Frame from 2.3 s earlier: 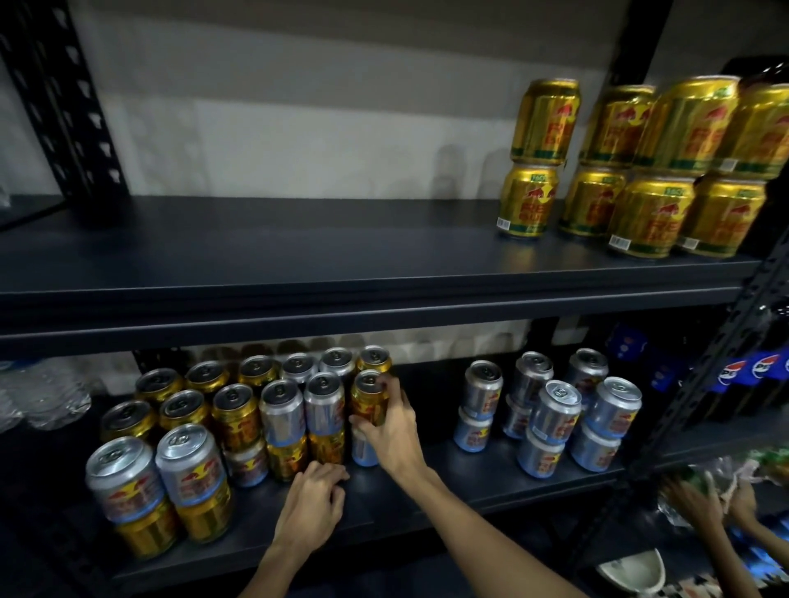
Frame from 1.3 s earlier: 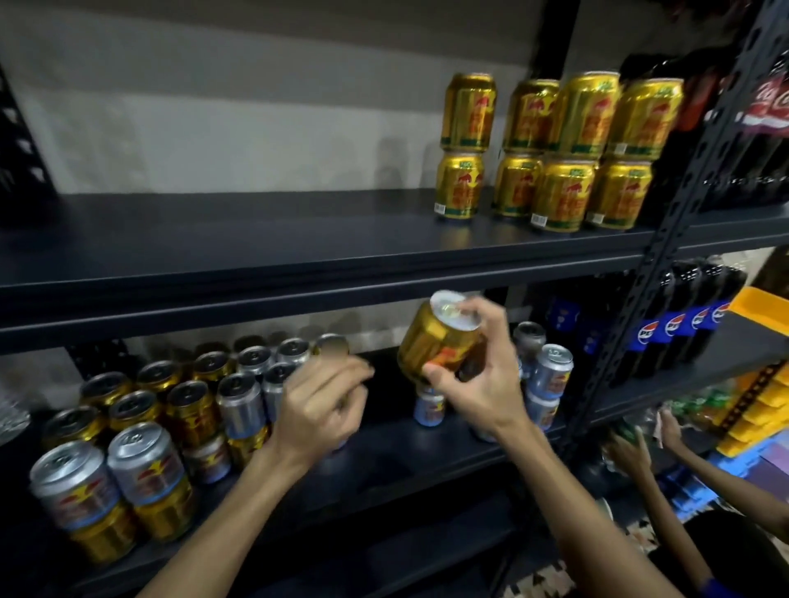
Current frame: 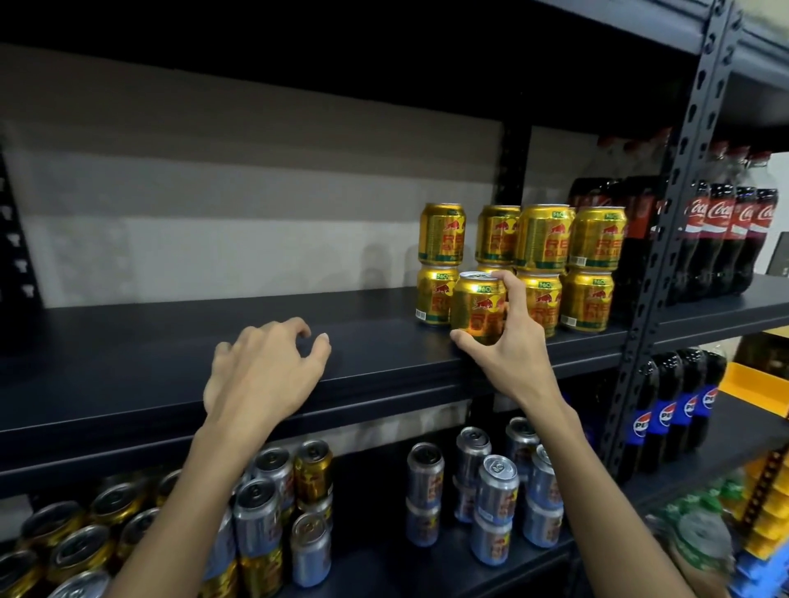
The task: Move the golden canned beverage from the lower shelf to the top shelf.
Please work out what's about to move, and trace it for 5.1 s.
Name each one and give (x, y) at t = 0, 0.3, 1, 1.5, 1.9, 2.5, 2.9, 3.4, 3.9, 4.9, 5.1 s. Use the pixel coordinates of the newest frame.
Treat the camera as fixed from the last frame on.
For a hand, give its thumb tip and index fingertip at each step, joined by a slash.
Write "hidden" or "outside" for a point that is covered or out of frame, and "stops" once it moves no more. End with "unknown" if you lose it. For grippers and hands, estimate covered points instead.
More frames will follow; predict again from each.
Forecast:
gold Red Bull can: (313, 470) (313, 470) (313, 470) (313, 470) (313, 470) (309, 469) (310, 473) (326, 473) (392, 486) (486, 233) (485, 237)
left hand: (323, 325)/(308, 327) (324, 325)/(309, 327) (322, 337)/(305, 351) (290, 567)/(298, 530) outside outside outside outside (300, 588)/(308, 569) (320, 331)/(302, 327) (320, 331)/(302, 329)
right hand: (454, 332)/(492, 273) (450, 337)/(498, 270) (454, 334)/(508, 273) (379, 483)/(398, 443) (321, 523)/(329, 466) (300, 496)/(310, 450) (300, 507)/(309, 450) (310, 496)/(324, 458) (388, 521)/(394, 448) (473, 247)/(504, 194) (474, 248)/(508, 193)

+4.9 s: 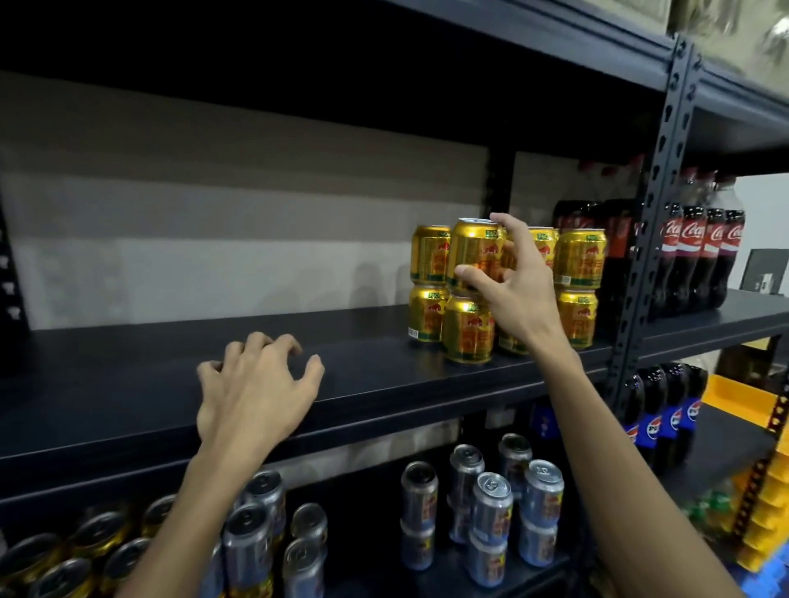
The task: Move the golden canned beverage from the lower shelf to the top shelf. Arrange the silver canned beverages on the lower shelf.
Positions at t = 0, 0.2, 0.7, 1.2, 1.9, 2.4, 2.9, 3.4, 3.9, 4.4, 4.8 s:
silver and blue Red Bull can: (303, 570) (303, 570) (303, 570) (303, 570) (303, 570) (303, 570) (302, 577) (312, 585) (414, 580) (436, 574) (437, 575)
left hand: (315, 351)/(296, 347) (315, 351)/(297, 349) (316, 350)/(298, 350) (312, 349)/(295, 354) (278, 539)/(290, 514) outside outside outside outside stops
right hand: (463, 268)/(491, 218) (464, 268)/(495, 216) (457, 279)/(504, 227) (461, 307)/(517, 265) (341, 523)/(345, 482) outside/(308, 540) outside/(311, 542) outside/(314, 557) outside/(420, 558) outside/(443, 546) outside/(444, 549)

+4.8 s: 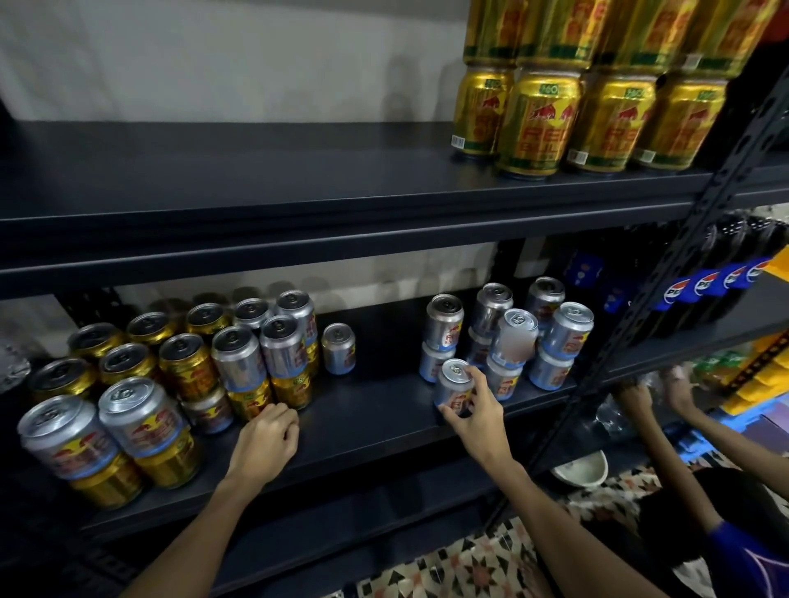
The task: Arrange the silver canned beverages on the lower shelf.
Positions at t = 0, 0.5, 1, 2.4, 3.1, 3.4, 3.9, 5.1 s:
silver and blue Red Bull can: (338, 349) (338, 349) (338, 349) (439, 356) (462, 351) stops
right hand: (440, 410)/(462, 368) (427, 403)/(459, 365) (343, 379)/(348, 335) (430, 383)/(446, 337) (451, 376)/(470, 326) (449, 375)/(471, 324) (447, 380)/(483, 320) (442, 376)/(467, 339)

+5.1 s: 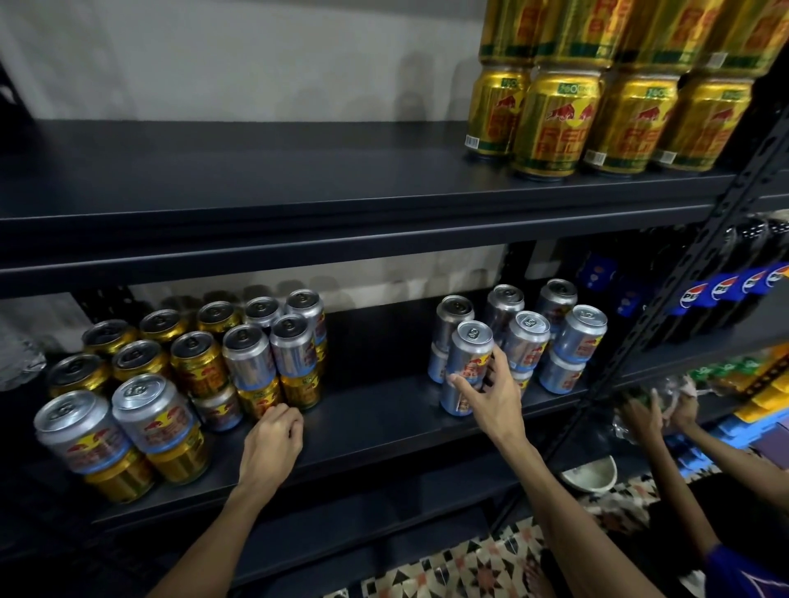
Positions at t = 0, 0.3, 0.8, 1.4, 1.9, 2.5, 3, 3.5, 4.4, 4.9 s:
silver and blue Red Bull can: (293, 345) (293, 345) (293, 345) (292, 346) (373, 351) (395, 370) (393, 367) (386, 364) (381, 372) (381, 372)
silver and blue Red Bull can: (307, 312) (307, 312) (307, 312) (307, 312) (307, 312) (307, 312) (307, 312) (307, 312) (304, 317) (392, 328)
right hand: (451, 378)/(478, 341) (454, 377)/(500, 339) (389, 367)/(395, 337) (282, 370)/(292, 317) (356, 375)/(381, 336) (381, 400)/(404, 361) (381, 389)/(407, 351) (357, 390)/(387, 348) (297, 340)/(304, 294) (375, 350)/(402, 304)

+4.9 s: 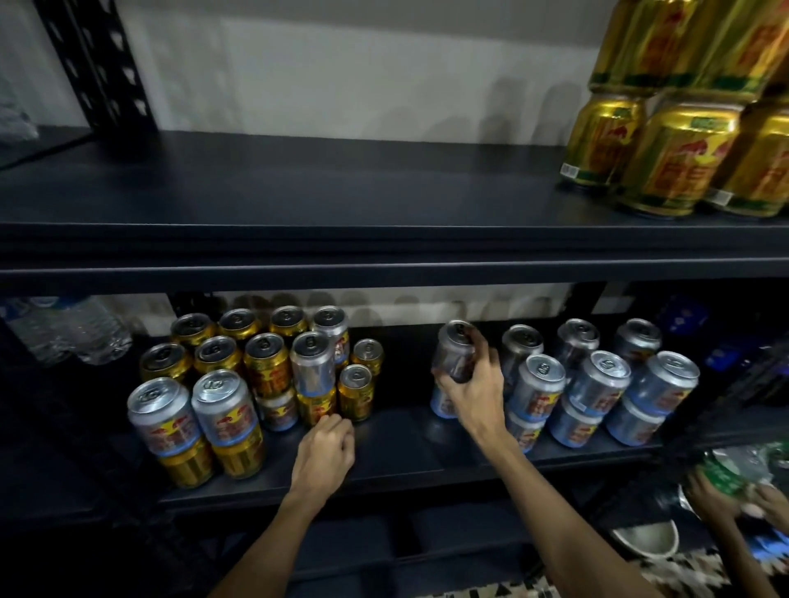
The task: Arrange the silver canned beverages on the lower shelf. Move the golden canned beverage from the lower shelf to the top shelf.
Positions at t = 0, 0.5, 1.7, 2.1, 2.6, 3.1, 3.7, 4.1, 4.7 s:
gold Red Bull can: (355, 392) (355, 392) (355, 392) (355, 392) (354, 391) (371, 406) (373, 410) (372, 406) (376, 401)
right hand: (435, 372)/(468, 328) (441, 376)/(476, 331) (436, 380)/(471, 338) (426, 373)/(469, 334) (356, 416)/(356, 365) (363, 435)/(372, 382) (376, 447)/(381, 393) (367, 430)/(376, 382) (357, 421)/(380, 373)

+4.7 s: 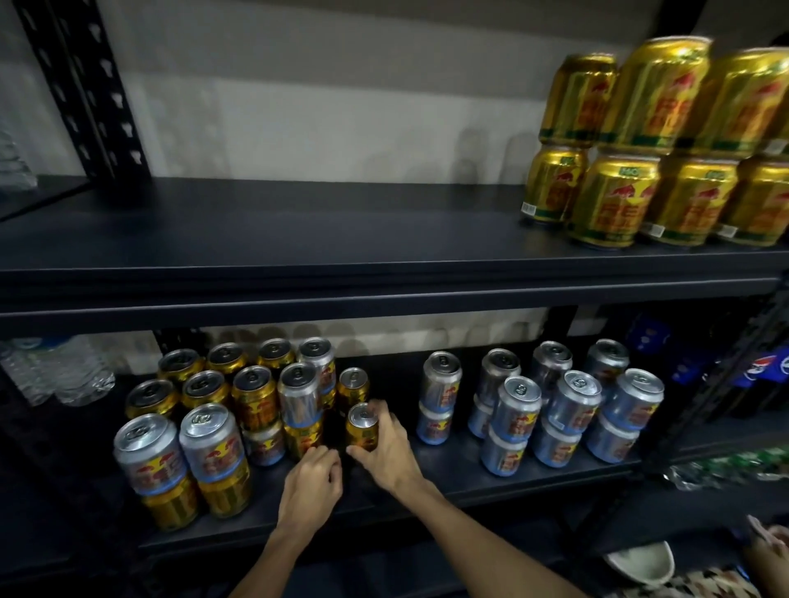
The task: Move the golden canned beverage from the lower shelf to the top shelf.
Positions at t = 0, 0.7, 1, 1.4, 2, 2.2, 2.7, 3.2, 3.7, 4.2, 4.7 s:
gold Red Bull can: (362, 430) (497, 212) (482, 189) (485, 183) (480, 182) (482, 182) (482, 182) (488, 185) stops
left hand: (333, 477)/(337, 479) (358, 261)/(380, 276) (355, 199)/(343, 181) (371, 216)/(348, 219) (373, 216)/(350, 219) (372, 217)/(351, 219) (369, 214)/(347, 224) (349, 209)/(340, 229) (340, 410)/(344, 385) (312, 473)/(314, 479) (310, 471)/(310, 479)
right hand: (344, 451)/(366, 402) (476, 239)/(517, 152) (466, 191)/(490, 141) (460, 208)/(498, 141) (458, 216)/(513, 136) (460, 215)/(516, 134) (467, 213)/(514, 132) (470, 203)/(548, 122) (437, 348)/(466, 310) (352, 444)/(356, 398) (339, 429)/(355, 386)

